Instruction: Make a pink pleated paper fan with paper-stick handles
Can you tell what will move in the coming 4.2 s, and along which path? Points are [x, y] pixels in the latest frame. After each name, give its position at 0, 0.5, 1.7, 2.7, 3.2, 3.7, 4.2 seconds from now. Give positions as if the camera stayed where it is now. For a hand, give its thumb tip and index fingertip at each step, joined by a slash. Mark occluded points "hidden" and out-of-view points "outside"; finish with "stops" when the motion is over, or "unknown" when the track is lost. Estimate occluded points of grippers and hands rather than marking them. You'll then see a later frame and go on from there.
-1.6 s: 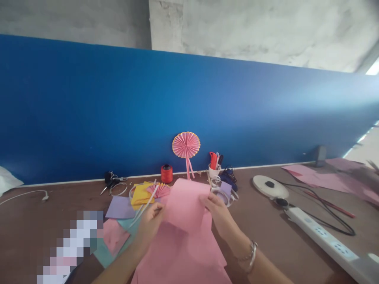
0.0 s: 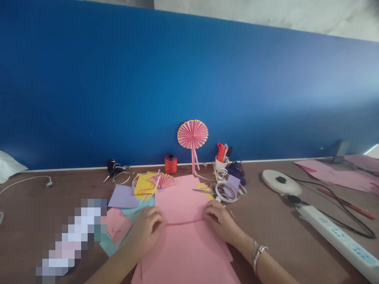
left hand: [161, 222]/[162, 228] [159, 221]/[159, 227] [162, 230]/[177, 224] [158, 229]/[160, 232] [168, 229]/[170, 231] [171, 226]/[172, 229] [168, 214]/[172, 219]
right hand: [205, 214]/[206, 222] [207, 212]/[211, 219] [202, 218]/[191, 218] [206, 215]/[207, 220] [203, 216]/[202, 220] [196, 218]/[194, 221] [201, 212]/[196, 214]

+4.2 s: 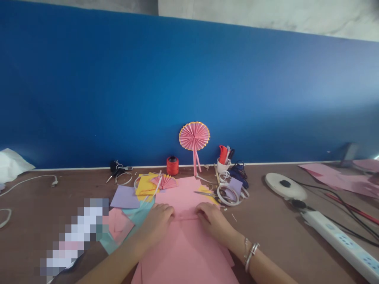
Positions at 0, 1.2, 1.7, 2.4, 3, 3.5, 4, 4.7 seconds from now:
left hand: [170, 216]/[173, 221] [167, 237]/[178, 220] [164, 229]/[172, 219] [156, 228]/[163, 230] [158, 219]/[166, 221] [165, 220]/[174, 216] unknown
right hand: [202, 215]/[197, 216] [205, 215]/[197, 213] [206, 223]/[203, 226] [208, 215]/[207, 219] [211, 213]/[207, 215] [210, 212]/[201, 209] [205, 220]/[197, 219] [206, 212]/[203, 217]

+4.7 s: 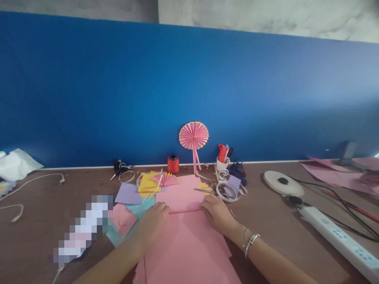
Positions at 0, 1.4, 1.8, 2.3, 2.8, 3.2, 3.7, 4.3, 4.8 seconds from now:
folded pink paper sheet: [185, 204] [183, 202] [185, 201] [179, 185] [186, 204] [184, 208] [183, 208] [183, 205] [184, 204]
left hand: [159, 216]/[166, 220] [151, 219]/[156, 221] [164, 212]/[167, 216] [174, 186]/[174, 188] [170, 216]/[177, 210] [164, 223]/[171, 223] [165, 213]/[170, 218] [170, 218]/[176, 216] [151, 224]/[162, 212]
right hand: [205, 207]/[203, 212] [206, 210]/[204, 211] [203, 206]/[203, 209] [201, 193]/[198, 197] [203, 210]/[203, 215] [201, 214]/[199, 217] [200, 209]/[200, 216] [194, 212]/[190, 212] [199, 218]/[197, 219]

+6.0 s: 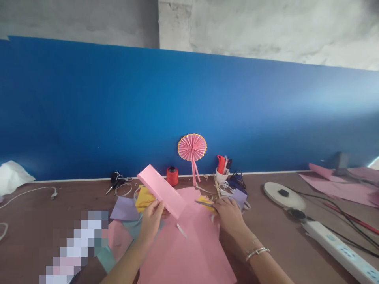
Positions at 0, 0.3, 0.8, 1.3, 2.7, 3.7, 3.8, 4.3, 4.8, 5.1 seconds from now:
black-handled scissors: [210, 204] [211, 204] [211, 198] [218, 198] [189, 233] stops
right hand: [218, 210]/[213, 207] [219, 213]/[215, 208] [221, 205]/[213, 197] [214, 204]/[212, 196] [188, 244]/[188, 238] stops

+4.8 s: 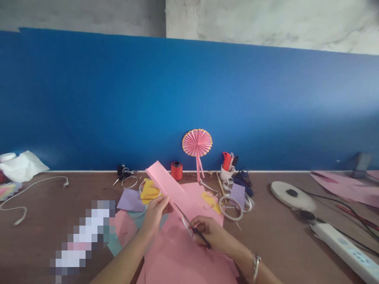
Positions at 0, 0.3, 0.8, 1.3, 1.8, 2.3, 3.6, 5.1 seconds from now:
folded pink paper sheet: [170, 190] [170, 190] [174, 192] [174, 193] [176, 197] [177, 197] [179, 202] [179, 201]

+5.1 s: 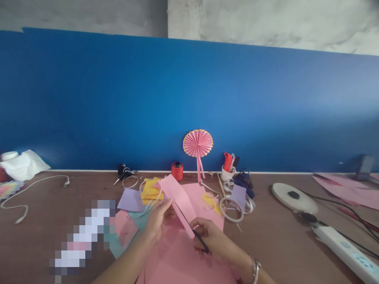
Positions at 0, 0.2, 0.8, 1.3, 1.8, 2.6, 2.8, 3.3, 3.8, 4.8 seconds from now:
folded pink paper sheet: [179, 202] [179, 202] [181, 202] [182, 205] [183, 206] [183, 208] [185, 209] [185, 211] stops

